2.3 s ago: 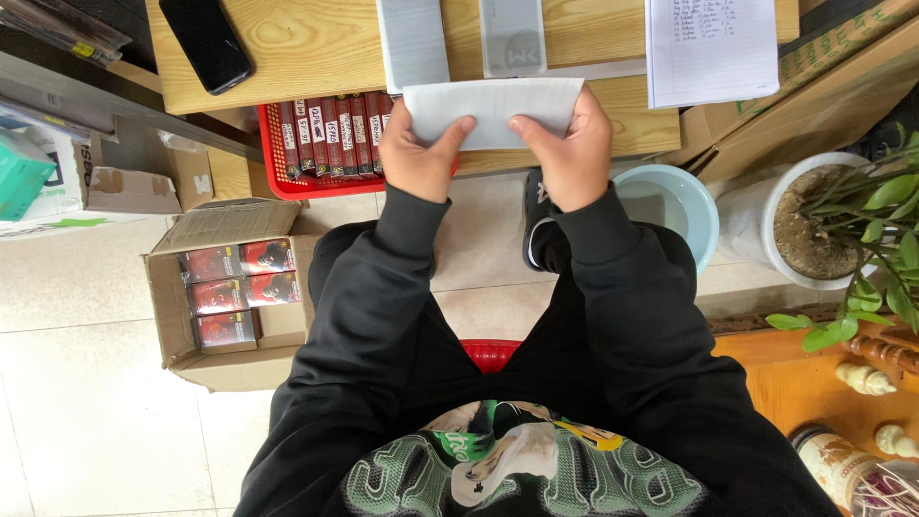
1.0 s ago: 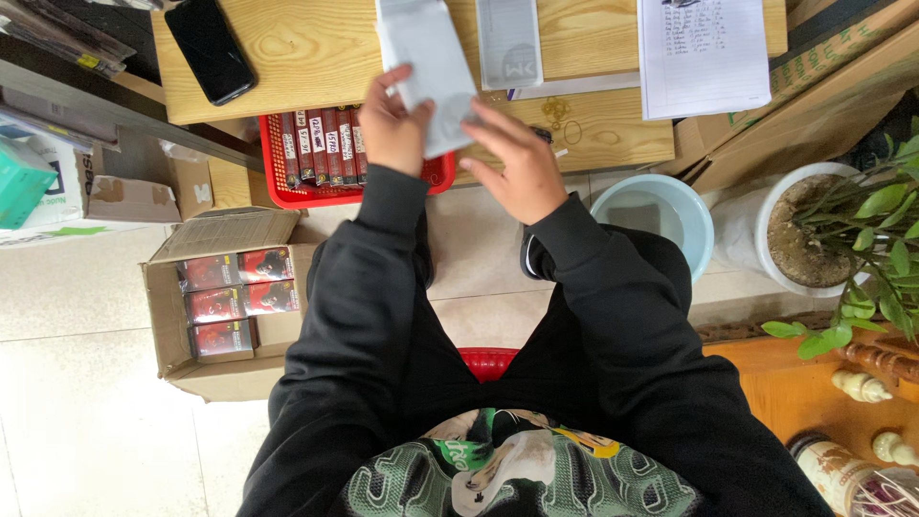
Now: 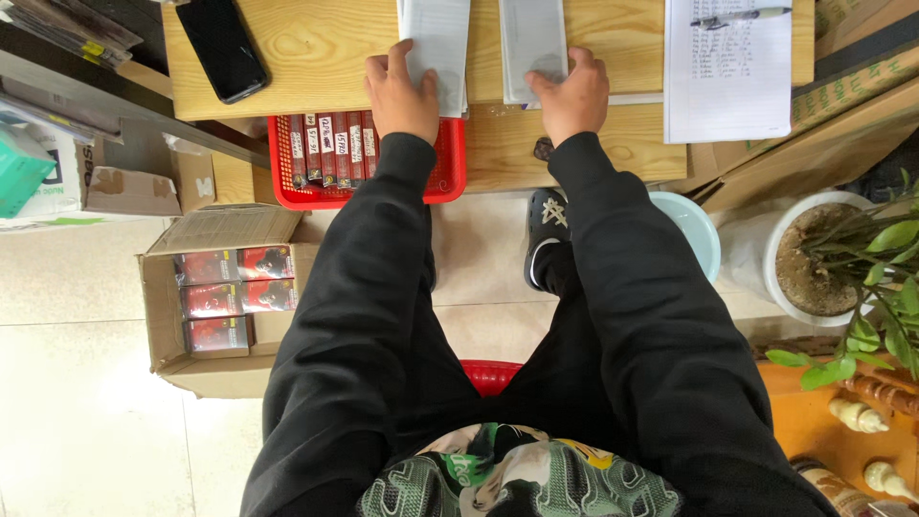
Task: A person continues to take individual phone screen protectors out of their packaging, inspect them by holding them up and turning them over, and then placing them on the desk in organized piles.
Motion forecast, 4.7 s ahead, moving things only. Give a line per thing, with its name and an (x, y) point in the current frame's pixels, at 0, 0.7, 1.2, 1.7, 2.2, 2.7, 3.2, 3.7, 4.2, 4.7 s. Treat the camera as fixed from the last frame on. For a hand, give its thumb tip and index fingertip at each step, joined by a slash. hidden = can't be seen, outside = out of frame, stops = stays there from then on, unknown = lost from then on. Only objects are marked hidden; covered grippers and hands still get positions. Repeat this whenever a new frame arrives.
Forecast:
white sleeve with screen protector inside: (435, 50) (427, 34) (434, 46) stops
white translucent packaging sleeve: (534, 43) (542, 39) (537, 56) (530, 100) (484, 142) (497, 145) (544, 226) (559, 244) (565, 258) (569, 267)
black screen protector with eagle logo: hidden hidden hidden hidden hidden (492, 42) (560, 141) (575, 164) (598, 165) (609, 160)
left hand: (429, 72)/(412, 39) (475, 84)/(410, 43) (479, 79)/(403, 41) (453, 60)/(438, 38) (420, 88)/(527, 99) (463, 89)/(550, 116) (500, 170)/(586, 209) (519, 186)/(599, 223) (519, 206)/(598, 225) (530, 221)/(607, 243)
right hand: (526, 71)/(569, 48) (579, 83)/(581, 66) (553, 104)/(557, 99) (545, 157)/(548, 158) (487, 200)/(489, 216) (507, 195)/(502, 191) (596, 133)/(578, 134) (576, 148)/(581, 159) (675, 126)/(571, 115) (701, 87)/(605, 92)

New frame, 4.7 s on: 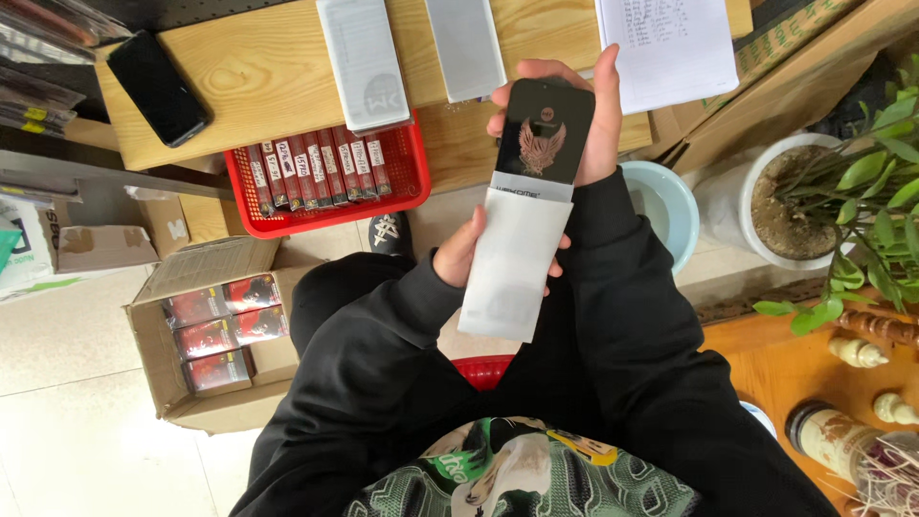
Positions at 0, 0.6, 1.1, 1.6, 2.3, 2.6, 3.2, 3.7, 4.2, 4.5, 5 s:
white translucent packaging sleeve: (514, 260) (520, 274) (485, 296) (469, 209) (440, 187) (438, 186) (422, 161) (358, 140) (425, 175) (431, 182) (367, 138)
black screen protector with eagle logo: (541, 146) (617, 102) (490, 197) (468, 212) (444, 193) (442, 191) (424, 164) (362, 142) (432, 180) (436, 187) (371, 136)
left hand: (478, 217)/(562, 226) (515, 256)/(574, 254) (446, 188)/(538, 193) (423, 171)/(512, 168) (394, 155)/(475, 144) (393, 151)/(462, 137) (369, 129)/(403, 108) (297, 107)/(376, 82) (396, 134)/(459, 123) (394, 138)/(471, 136) (307, 108)/(397, 86)
right hand: (616, 60)/(524, 80) (712, 22)/(648, 21) (526, 89)/(466, 119) (509, 114)/(450, 111) (475, 179)/(451, 105) (476, 178)/(452, 102) (446, 227)/(407, 160) (409, 292)/(364, 242) (451, 212)/(415, 150) (480, 169)/(454, 98) (399, 282)/(366, 237)

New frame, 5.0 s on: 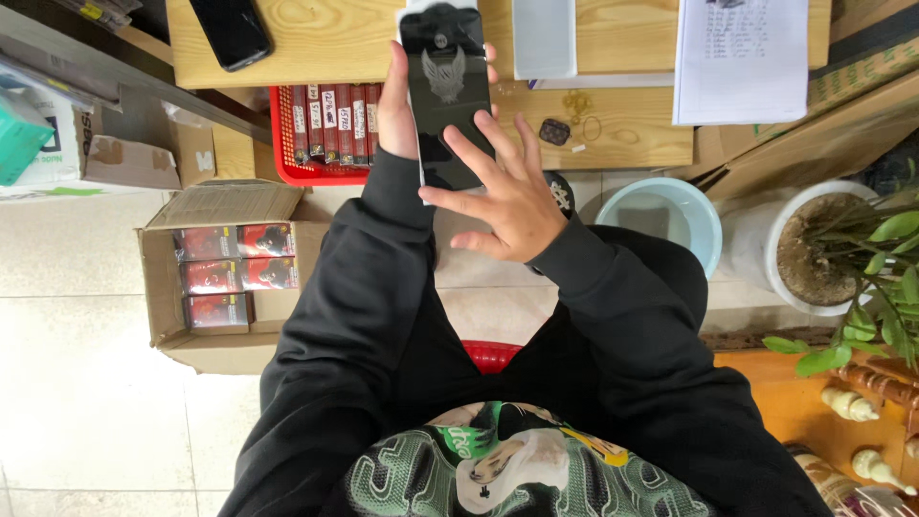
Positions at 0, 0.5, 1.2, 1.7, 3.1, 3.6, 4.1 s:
white translucent packaging sleeve: (444, 99) (476, 126) (489, 129) (477, 118) (496, 137) (480, 113) (432, 55)
black screen protector with eagle logo: (448, 98) (479, 131) (491, 133) (478, 120) (497, 141) (480, 116) (432, 55)
left hand: (394, 56)/(484, 52) (429, 79)/(507, 76) (449, 81)/(528, 82) (433, 69)/(503, 67) (456, 86)/(518, 86) (434, 64)/(473, 51) (368, 8)/outside
right hand: (447, 249)/(422, 199) (479, 227)/(442, 168) (519, 197)/(509, 109) (477, 220)/(443, 159) (538, 130)/(540, 46) (526, 132)/(520, 58) (508, 176)/(489, 110)

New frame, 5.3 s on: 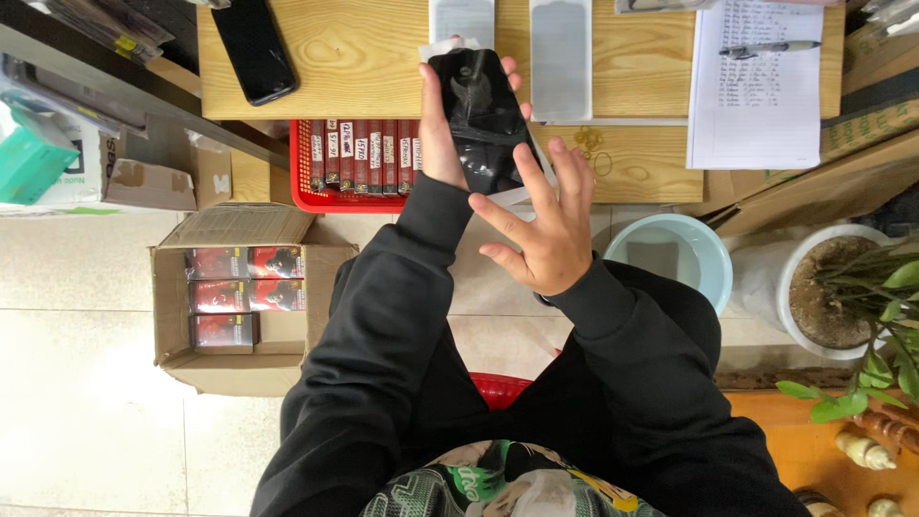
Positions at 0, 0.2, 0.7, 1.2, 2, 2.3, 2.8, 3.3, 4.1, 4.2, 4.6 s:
white translucent packaging sleeve: (485, 126) (468, 124) (463, 124) (485, 145) (532, 219) (526, 194) (547, 198) (540, 186) (501, 185) stops
black screen protector with eagle logo: (484, 122) (465, 118) (464, 121) (499, 144) (546, 220) (535, 195) (575, 201) (598, 189) (644, 166) (632, 181) (618, 190)
left hand: (423, 73)/(468, 50) (405, 73)/(454, 51) (411, 71)/(472, 55) (485, 104)/(496, 64) (566, 232)/(557, 129) (556, 227)/(532, 114) (572, 227)/(539, 124) (557, 203)/(523, 116) (468, 168)/(532, 128) (465, 154)/(536, 127) (490, 180)/(555, 143)
right hand: (485, 258)/(472, 205) (502, 241)/(487, 190) (495, 265)/(479, 206) (507, 271)/(479, 214) (589, 211)/(555, 145) (590, 169)/(572, 124) (573, 168)/(582, 116) (549, 172)/(577, 110) (726, 135)/(663, 80) (714, 156)/(646, 87) (693, 164)/(624, 100)

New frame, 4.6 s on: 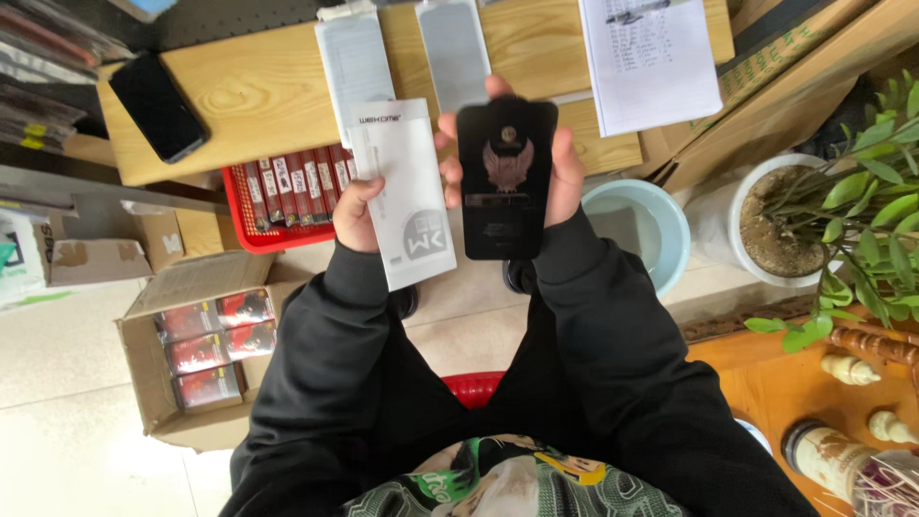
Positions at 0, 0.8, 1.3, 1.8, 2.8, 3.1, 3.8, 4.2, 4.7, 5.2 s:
white translucent packaging sleeve: (404, 194) (414, 193) (406, 195) (438, 159) (422, 285) (402, 269) (414, 285) (416, 297) (416, 309) (430, 311)
black screen protector with eagle logo: (505, 178) (490, 156) (482, 180) (448, 153) (432, 197) (398, 173) (433, 199) (447, 216) (455, 238) (466, 231)
left hand: (381, 194)/(443, 144) (404, 193)/(434, 136) (407, 197)/(438, 135) (450, 187)/(442, 131) (390, 169)/(451, 155) (351, 153)/(416, 128) (388, 157)/(453, 146) (419, 178)/(486, 185) (424, 180)/(495, 207) (438, 195)/(495, 192)
right hand: (564, 139)/(489, 92) (542, 103)/(482, 74) (531, 145)/(470, 99) (445, 166)/(472, 100) (450, 226)/(421, 156) (416, 286)/(373, 232) (433, 252)/(395, 197) (471, 206)/(432, 144) (494, 210)/(440, 147) (519, 208)/(434, 164)

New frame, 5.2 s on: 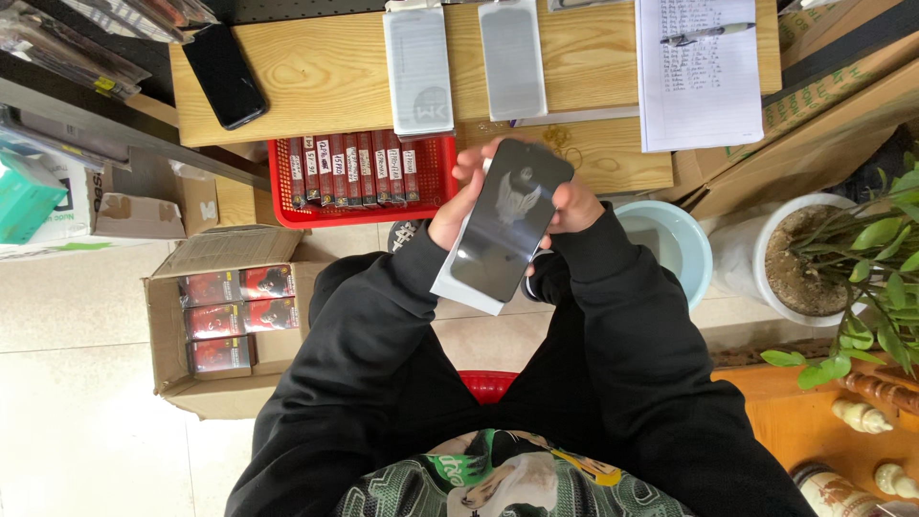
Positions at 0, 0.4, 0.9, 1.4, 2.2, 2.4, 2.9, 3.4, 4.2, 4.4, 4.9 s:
white translucent packaging sleeve: (465, 293) (492, 201) (482, 194) (492, 213) (503, 259) (503, 265) (516, 270) (518, 270) (486, 225) (479, 217) (486, 203)
black screen protector with eagle logo: (510, 220) (593, 152) (582, 173) (594, 166) (592, 149) (586, 152) (568, 155) (571, 140) (487, 146) hidden hidden
left hand: (488, 182)/(541, 186) (478, 170)/(492, 171) (470, 175)/(469, 141) (484, 172)/(487, 175) (524, 239)/(524, 233) (526, 243)/(527, 237) (538, 239)/(542, 237) (535, 225)/(535, 226) (493, 171)/(487, 176) (484, 164)/(478, 166) (504, 185)/(492, 164)
right hand: (566, 201)/(487, 153) (646, 123)/(577, 88) (660, 123)/(541, 111) (684, 118)/(563, 99) (678, 89)/(560, 83) (666, 90)/(547, 90) (644, 90)/(533, 82) (650, 87)/(578, 51) (526, 134)/(498, 129) (490, 184)/(483, 152) (494, 166)/(490, 145)

